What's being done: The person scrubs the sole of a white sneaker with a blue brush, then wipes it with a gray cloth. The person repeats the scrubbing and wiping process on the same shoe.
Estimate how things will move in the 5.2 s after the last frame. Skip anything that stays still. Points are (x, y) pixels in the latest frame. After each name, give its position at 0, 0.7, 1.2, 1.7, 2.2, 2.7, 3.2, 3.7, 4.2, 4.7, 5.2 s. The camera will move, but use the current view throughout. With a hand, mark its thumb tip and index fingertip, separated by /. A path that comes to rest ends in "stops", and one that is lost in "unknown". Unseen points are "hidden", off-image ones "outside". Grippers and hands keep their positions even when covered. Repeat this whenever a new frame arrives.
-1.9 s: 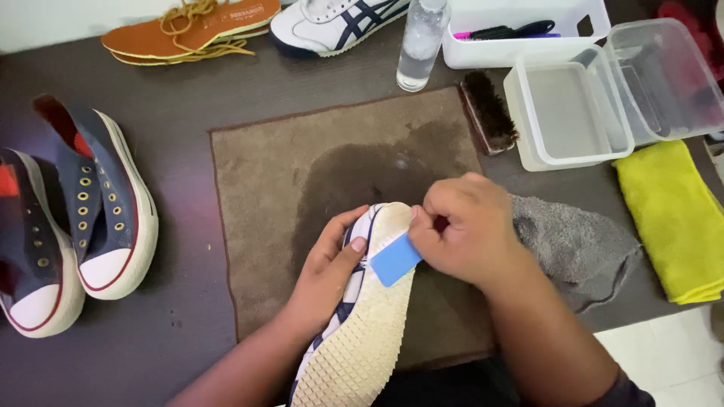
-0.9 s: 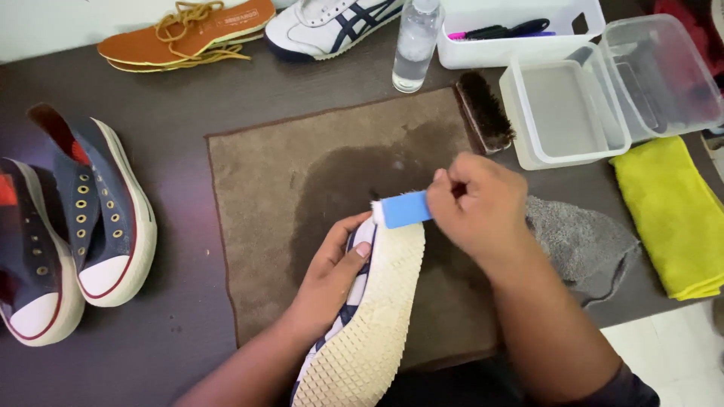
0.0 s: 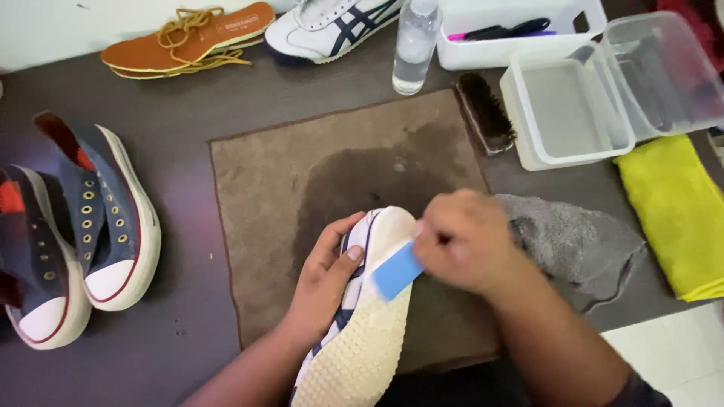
white sneaker with navy stripes: (360, 313) (361, 313) (364, 314) (358, 309) (360, 309) (361, 308) (359, 308) (345, 299) (346, 305) (349, 302) (351, 301)
blue scrub brush: (405, 265) (402, 257) (417, 202) (393, 277) (422, 223) (400, 222) (400, 272) (412, 208) (365, 267) (409, 196) (362, 266)
left hand: (358, 249)/(364, 219) (360, 249)/(365, 219) (362, 247)/(366, 220) (349, 250)/(351, 214) (349, 250)/(351, 215) (351, 248)/(353, 214) (348, 248)/(348, 211) (331, 239)/(331, 203) (337, 244)/(335, 201) (335, 248)/(339, 205) (340, 247)/(343, 207)
right hand: (420, 222)/(434, 237) (417, 215)/(431, 231) (446, 173)/(466, 200) (399, 234)/(424, 257) (443, 186)/(458, 215) (423, 186)/(439, 216) (408, 228)/(433, 252) (406, 217)/(413, 186) (360, 276)/(356, 235) (406, 209)/(413, 177) (356, 283)/(358, 242)

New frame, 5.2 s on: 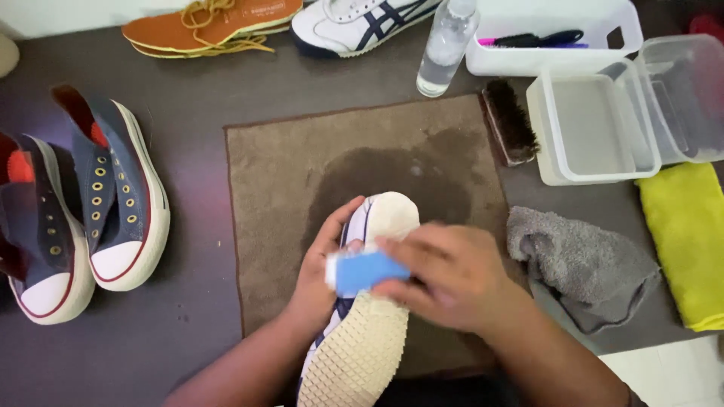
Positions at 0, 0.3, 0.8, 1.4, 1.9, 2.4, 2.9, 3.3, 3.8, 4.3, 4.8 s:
blue scrub brush: (379, 269) (393, 226) (419, 249) (422, 265) (429, 235) (412, 262) (412, 221) (400, 258) (436, 229) (401, 257) (428, 233)
right hand: (372, 286)/(377, 245) (391, 242)/(403, 209) (413, 263)/(418, 224) (413, 275)/(417, 238) (421, 253)/(433, 215) (405, 285)/(411, 236) (405, 234)/(419, 197) (393, 280)/(403, 234) (429, 249)/(438, 208) (398, 280)/(403, 232) (420, 248)/(432, 213)

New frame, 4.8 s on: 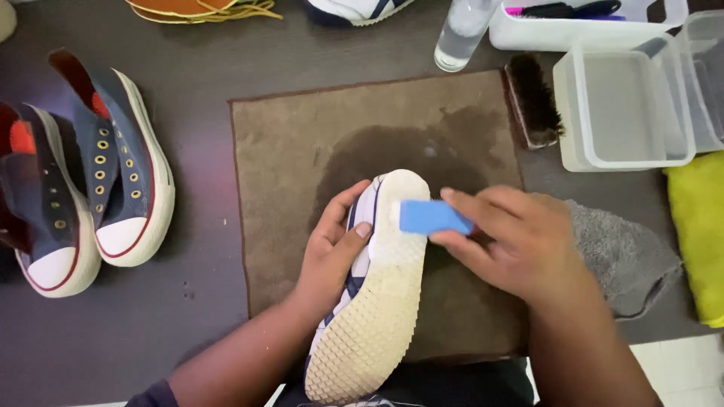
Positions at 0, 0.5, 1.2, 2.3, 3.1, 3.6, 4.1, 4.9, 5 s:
blue scrub brush: (442, 219) (418, 245) (422, 227) (447, 224) (428, 249) (458, 212) (431, 222) (453, 209) (463, 189)
left hand: (368, 224)/(368, 186) (367, 226)/(367, 185) (372, 231)/(368, 186) (369, 228)/(367, 186) (368, 229)/(368, 185) (363, 226)/(362, 185) (377, 231)/(376, 190) (365, 239)/(362, 192) (368, 237)/(366, 192)
right hand: (433, 234)/(448, 199) (410, 265)/(420, 219) (410, 246)/(423, 203) (438, 239)/(454, 200) (414, 268)/(435, 217) (445, 234)/(473, 192) (414, 241)/(444, 199) (442, 220)/(458, 189) (454, 198)/(473, 172)

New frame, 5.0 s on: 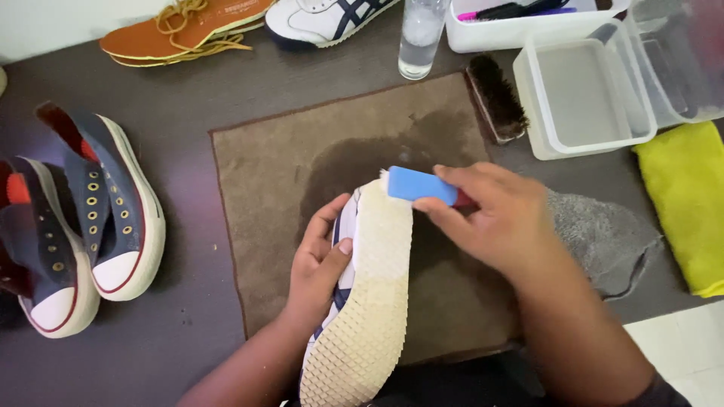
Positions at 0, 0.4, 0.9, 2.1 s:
blue scrub brush: (429, 189) (415, 203) (394, 231) (429, 210)
left hand: (347, 245)/(343, 202) (350, 245)/(346, 199) (343, 238)/(339, 198) (336, 232)/(337, 194)
right hand: (421, 198)/(436, 171) (408, 217)/(421, 183) (387, 251)/(402, 210) (425, 224)/(435, 194)

